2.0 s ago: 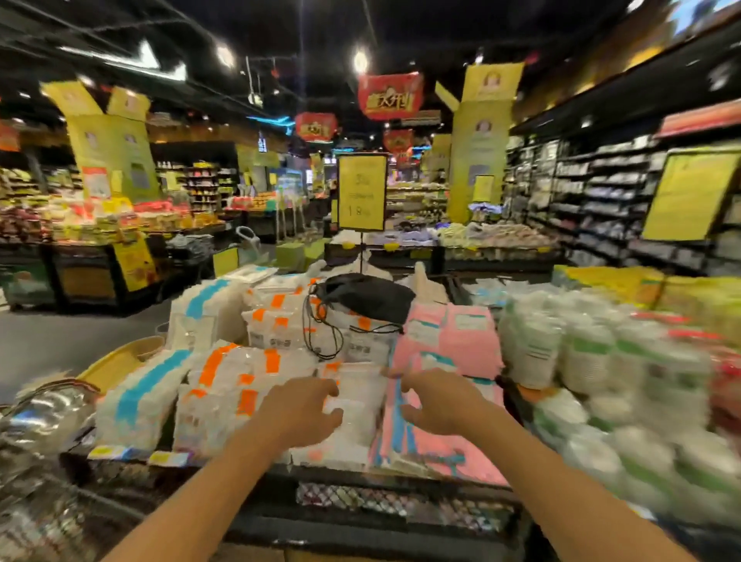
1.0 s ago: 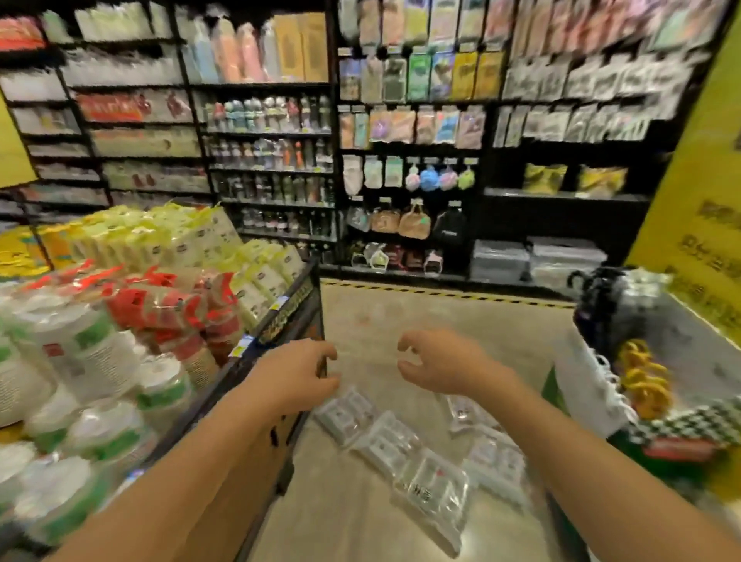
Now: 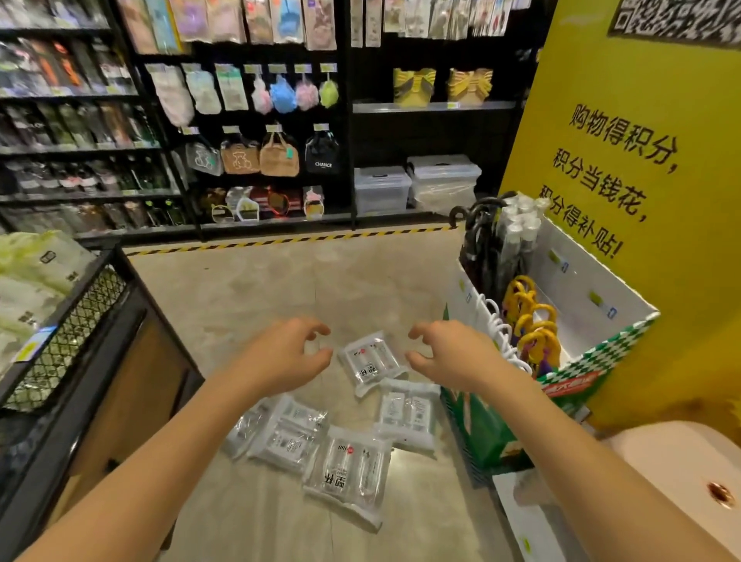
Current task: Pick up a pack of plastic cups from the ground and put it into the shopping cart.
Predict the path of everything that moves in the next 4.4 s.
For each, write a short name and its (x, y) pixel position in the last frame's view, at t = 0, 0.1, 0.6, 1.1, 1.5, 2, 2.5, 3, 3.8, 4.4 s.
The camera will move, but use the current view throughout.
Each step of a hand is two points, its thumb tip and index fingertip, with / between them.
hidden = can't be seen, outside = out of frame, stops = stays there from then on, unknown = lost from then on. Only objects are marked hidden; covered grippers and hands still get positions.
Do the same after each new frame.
clear pack of plastic cups: (348, 473) (348, 473) (348, 473) (348, 473) (351, 469) (359, 388) (411, 229) (528, 203) hidden hidden
left hand: (333, 346)/(330, 324) (328, 333)/(326, 314) (319, 323)/(323, 311) (331, 420)/(334, 404) (337, 451)/(335, 433) (341, 367)/(342, 345) (383, 192)/(389, 165) (501, 145)/(518, 122) unknown
right hand: (404, 348)/(408, 332) (397, 337)/(403, 322) (373, 338)/(382, 330) (367, 433)/(374, 418) (366, 462)/(377, 448) (380, 379)/(393, 362) (450, 207)/(478, 192) (599, 180)/(654, 163) unknown

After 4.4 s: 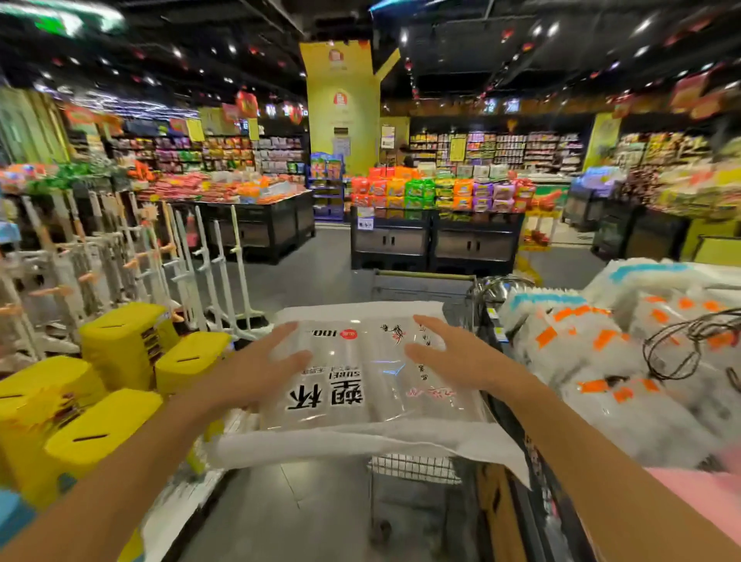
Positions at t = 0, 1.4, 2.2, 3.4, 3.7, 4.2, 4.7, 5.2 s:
clear pack of plastic cups: (365, 380) (421, 357) (413, 411) hidden hidden hidden hidden hidden
left hand: (311, 348)/(298, 318) (403, 344)/(400, 328) (394, 412)/(389, 390) (341, 255)/(336, 256) (285, 270)/(278, 268) (39, 400)/(7, 414) unknown
right hand: (405, 343)/(411, 312) (440, 344)/(447, 334) (430, 409)/(437, 401) (375, 256)/(374, 255) (318, 261)/(312, 261) (105, 356)/(87, 355) outside unknown

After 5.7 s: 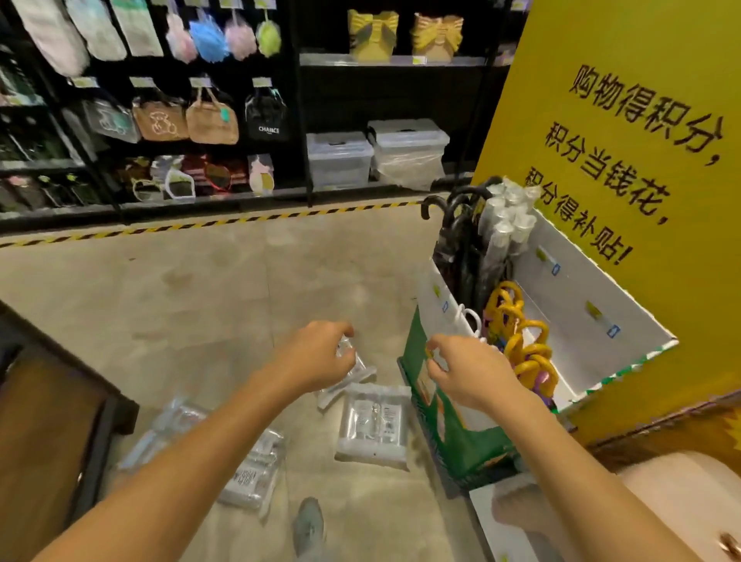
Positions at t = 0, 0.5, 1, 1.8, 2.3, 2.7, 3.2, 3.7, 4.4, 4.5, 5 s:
clear pack of plastic cups: (375, 425) (375, 425) (374, 421) (340, 321) (253, 144) (153, 110) outside hidden hidden hidden hidden
left hand: (352, 350)/(354, 334) (341, 348)/(342, 334) (358, 407)/(353, 389) (312, 300)/(306, 280) (201, 96)/(184, 79) (66, 56)/(22, 37) outside unknown
right hand: (431, 355)/(429, 343) (397, 357)/(398, 348) (388, 408)/(396, 396) (362, 298)/(368, 279) (286, 105)/(295, 90) (180, 50)/(175, 33) outside unknown

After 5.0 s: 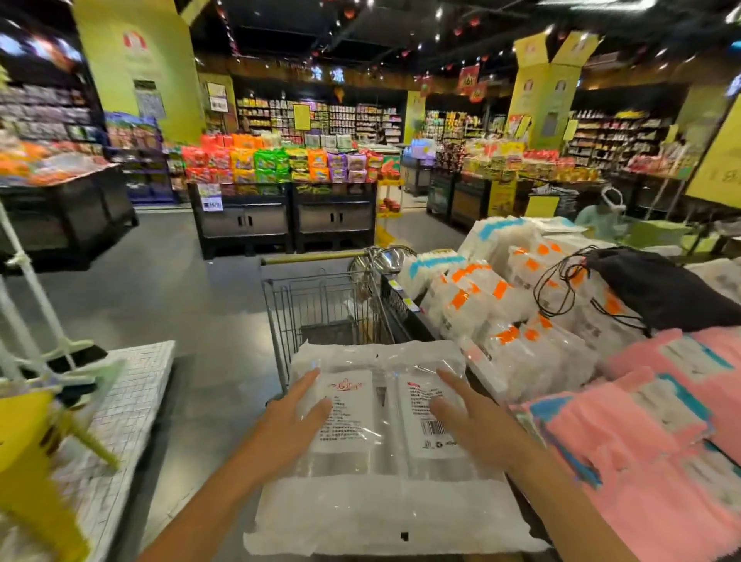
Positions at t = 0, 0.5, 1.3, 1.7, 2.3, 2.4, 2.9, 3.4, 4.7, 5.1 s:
clear pack of plastic cups: (386, 443) (353, 343) (330, 336) (328, 359) (327, 348) (333, 348) (333, 348) hidden hidden hidden
left hand: (333, 399)/(322, 363) (316, 322)/(311, 302) (310, 331)/(304, 321) (310, 354)/(303, 343) (315, 344)/(310, 340) (324, 320)/(325, 318) (359, 262)/(365, 262) (399, 273)/(410, 272) unknown
right hand: (434, 399)/(437, 367) (380, 319)/(385, 302) (345, 323)/(349, 314) (341, 343)/(345, 335) (344, 327)/(350, 319) (347, 311)/(350, 302) (378, 265)/(389, 265) (423, 278)/(447, 286) unknown

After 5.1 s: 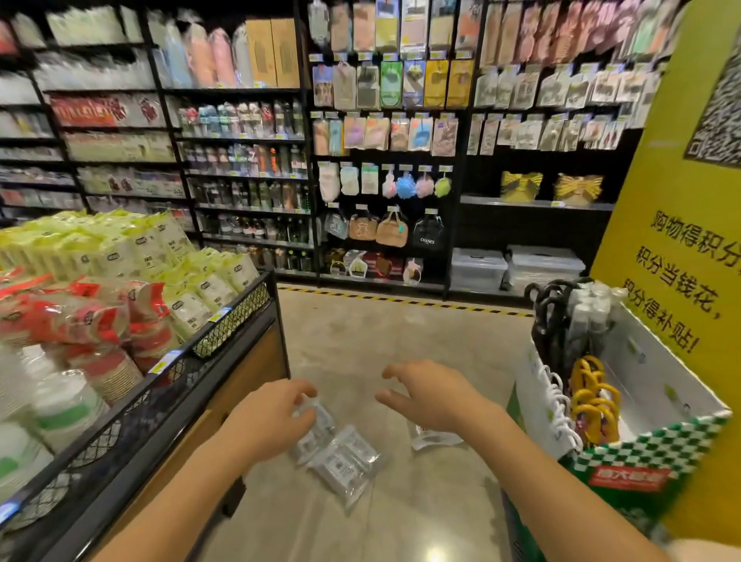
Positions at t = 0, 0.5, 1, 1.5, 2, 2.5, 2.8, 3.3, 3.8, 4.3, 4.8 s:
clear pack of plastic cups: (345, 463) (345, 463) (345, 463) (345, 463) (345, 463) (349, 453) (330, 396) (289, 260) (239, 253) (193, 313) (102, 487)
left hand: (316, 404)/(320, 389) (347, 318)/(348, 312) (348, 295)/(343, 294) (319, 326)/(310, 321) (332, 424)/(319, 417) (330, 446)/(316, 440) (310, 387)/(295, 380) (264, 247)/(240, 241) (207, 237)/(168, 232) (164, 307)/(91, 334) outside
right hand: (375, 390)/(384, 372) (394, 310)/(397, 302) (377, 293)/(377, 290) (350, 314)/(349, 312) (355, 406)/(349, 401) (351, 428)/(346, 416) (333, 373)/(328, 361) (296, 236)/(290, 222) (235, 224)/(218, 213) (162, 275)/(118, 268) (11, 442)/outside

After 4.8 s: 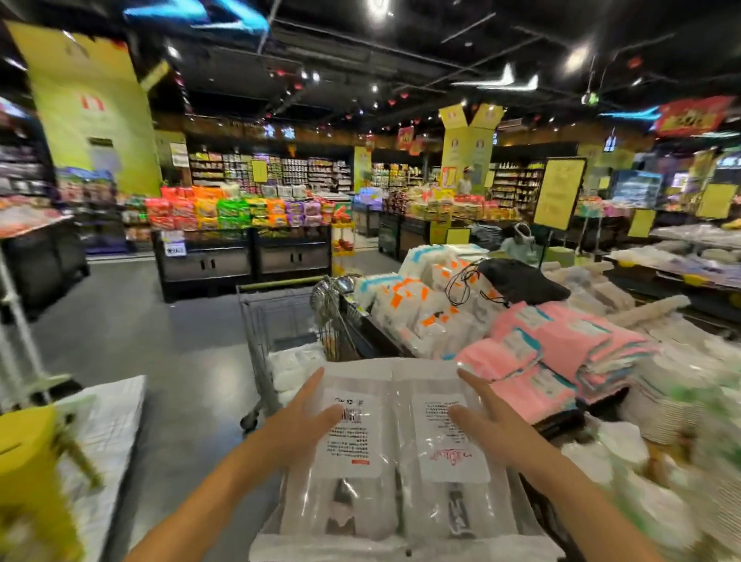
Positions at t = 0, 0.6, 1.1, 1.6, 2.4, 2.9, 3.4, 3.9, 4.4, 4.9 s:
clear pack of plastic cups: (399, 458) (351, 357) (333, 337) (318, 352) (313, 379) (312, 363) (312, 307) hidden hidden hidden
left hand: (345, 404)/(323, 365) (313, 337)/(294, 319) (303, 325)/(285, 315) (297, 352)/(286, 342) (296, 382)/(285, 369) (295, 359)/(284, 358) (309, 277)/(304, 278) (322, 251)/(320, 250) (349, 253)/(353, 251) (420, 278)/(431, 276)
right hand: (446, 409)/(454, 371) (378, 332)/(381, 313) (350, 322)/(351, 309) (337, 346)/(337, 336) (328, 373)/(327, 357) (324, 353)/(327, 345) (326, 279)/(327, 280) (335, 255)/(336, 256) (363, 257)/(369, 255) (433, 290)/(447, 288)

